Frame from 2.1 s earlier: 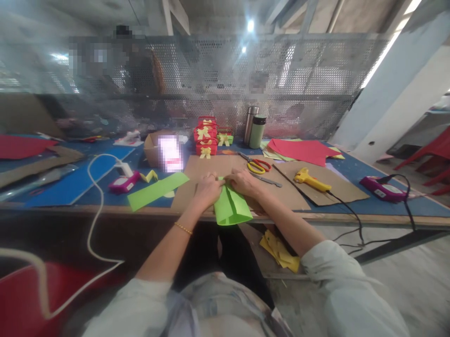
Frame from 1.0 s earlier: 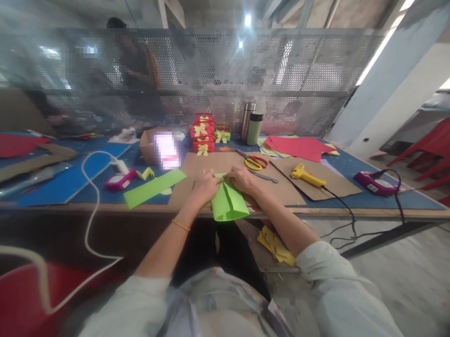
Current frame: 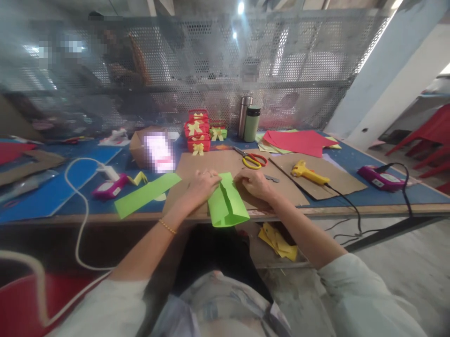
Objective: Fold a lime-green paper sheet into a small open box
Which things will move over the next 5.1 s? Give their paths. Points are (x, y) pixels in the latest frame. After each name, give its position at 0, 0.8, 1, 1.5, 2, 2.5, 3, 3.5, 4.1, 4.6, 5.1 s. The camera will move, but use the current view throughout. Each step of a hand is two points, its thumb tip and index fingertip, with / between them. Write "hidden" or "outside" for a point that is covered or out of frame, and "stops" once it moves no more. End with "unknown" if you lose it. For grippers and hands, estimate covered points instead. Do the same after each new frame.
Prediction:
creased lime-green paper sheet: (226, 202) (226, 208) (226, 208) (226, 209) (223, 212) (223, 214) (224, 211) (223, 209) (233, 205) (233, 199) (235, 200)
left hand: (218, 184)/(222, 184) (223, 183)/(224, 189) (223, 183)/(228, 188) (226, 186)/(231, 191) (230, 191)/(231, 193) (230, 190)/(229, 186) (230, 184)/(233, 182) (227, 185)/(226, 184) (226, 181)/(228, 189) (221, 182)/(227, 189) (220, 182)/(224, 183)
right hand: (246, 183)/(235, 183) (248, 195)/(240, 197) (247, 199)/(240, 200) (247, 200)/(240, 201) (247, 198)/(241, 201) (246, 200)/(240, 200) (245, 201)/(241, 200) (251, 195)/(246, 199) (245, 175)/(234, 177) (233, 178)/(231, 185) (232, 181)/(227, 188)

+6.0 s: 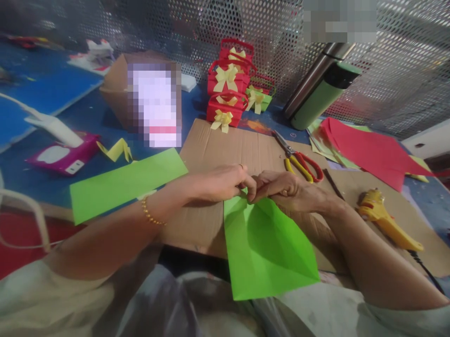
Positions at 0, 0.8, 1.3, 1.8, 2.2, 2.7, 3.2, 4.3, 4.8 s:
left hand: (240, 193)/(250, 205) (236, 190)/(246, 191) (237, 188)/(244, 190) (237, 187)/(244, 191) (236, 187)/(244, 190) (237, 187)/(247, 185) (223, 201)/(226, 195) (222, 209)/(226, 200) (222, 208)/(227, 199)
right hand: (263, 196)/(251, 208) (262, 195)/(255, 203) (254, 195)/(248, 200) (260, 202)/(260, 208) (257, 196)/(263, 202) (251, 196)/(245, 199) (248, 195)/(246, 199) (246, 203)/(244, 198) (245, 207)/(243, 201)

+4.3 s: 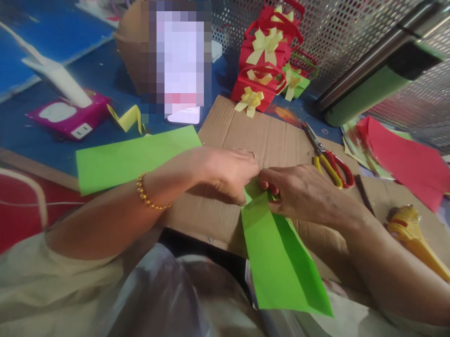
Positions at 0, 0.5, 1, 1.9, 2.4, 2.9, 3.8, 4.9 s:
creased lime-green paper sheet: (278, 250) (277, 251) (282, 250) (300, 240) (284, 235) (270, 236) (272, 220) (272, 207)
left hand: (238, 201)/(241, 192) (238, 199)/(243, 191) (238, 201)/(247, 189) (242, 187)/(240, 186) (259, 182)/(240, 179) (256, 184)/(240, 177) (247, 184)/(237, 174) (251, 186)/(239, 175)
right hand: (264, 198)/(261, 192) (262, 202)/(259, 195) (261, 199)/(262, 193) (261, 190)/(262, 189) (255, 185)/(254, 181) (253, 185)/(252, 182) (257, 182)/(254, 181) (271, 191)/(270, 182)

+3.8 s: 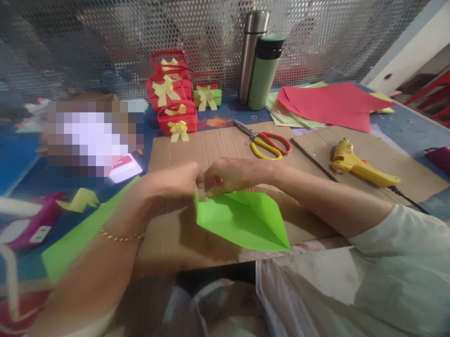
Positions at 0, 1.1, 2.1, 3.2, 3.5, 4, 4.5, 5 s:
creased lime-green paper sheet: (240, 219) (237, 207) (236, 205) (234, 218) (235, 216) (241, 216) stops
left hand: (205, 200)/(195, 197) (210, 200)/(198, 196) (211, 198)/(202, 183) (218, 201)/(213, 194) (218, 200)/(213, 192) (211, 203)/(211, 197) (207, 203)/(199, 200) (208, 204)/(200, 201)
right hand: (212, 195)/(213, 194) (229, 194)/(227, 187) (225, 196)/(219, 178) (225, 199)/(219, 193) (225, 198)/(218, 192) (229, 197)/(218, 195) (231, 195)/(222, 197) (230, 196)/(223, 197)

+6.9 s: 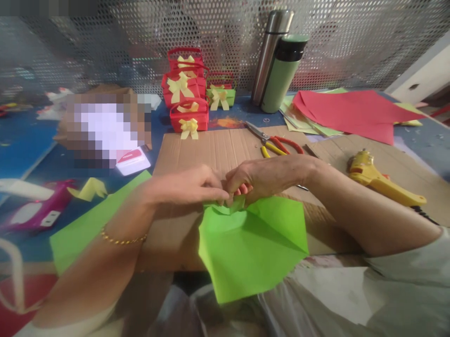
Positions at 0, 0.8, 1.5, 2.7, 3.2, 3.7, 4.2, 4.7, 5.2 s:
creased lime-green paper sheet: (250, 243) (252, 250) (246, 239) (249, 230) (245, 230) (254, 238) (249, 252) (242, 238) (247, 238)
left hand: (231, 202)/(214, 210) (230, 208)/(215, 218) (216, 218)/(196, 227) (219, 211)/(212, 205) (217, 213)/(205, 206) (217, 213)/(209, 210) (226, 215)/(210, 208) stops
right hand: (247, 202)/(231, 210) (239, 204)/(237, 210) (240, 206)/(225, 210) (242, 198)/(226, 205) (240, 207)/(234, 202) (250, 222)/(224, 205) (249, 206)/(236, 219) (252, 215)/(240, 217) (252, 214)/(236, 216)

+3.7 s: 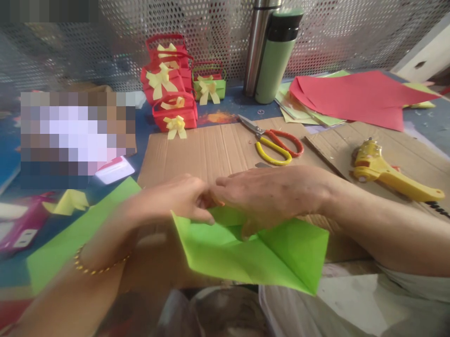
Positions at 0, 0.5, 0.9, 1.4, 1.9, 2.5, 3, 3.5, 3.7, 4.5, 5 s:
creased lime-green paper sheet: (250, 247) (243, 265) (235, 249) (241, 247) (245, 242) (254, 253) (247, 244) (236, 226) (240, 210) (233, 191) (229, 196)
left hand: (208, 221)/(201, 218) (218, 223)/(201, 215) (216, 222)/(200, 215) (215, 222)/(201, 215) (215, 226)/(201, 214) (214, 226)/(196, 217) (214, 215)/(203, 211) (211, 192)/(204, 193) (219, 179)/(209, 184) (207, 168)/(197, 173) (210, 172)/(198, 176)
right hand: (244, 230)/(215, 212) (242, 212)/(228, 227) (246, 222)/(233, 224) (246, 220)/(230, 223) unknown

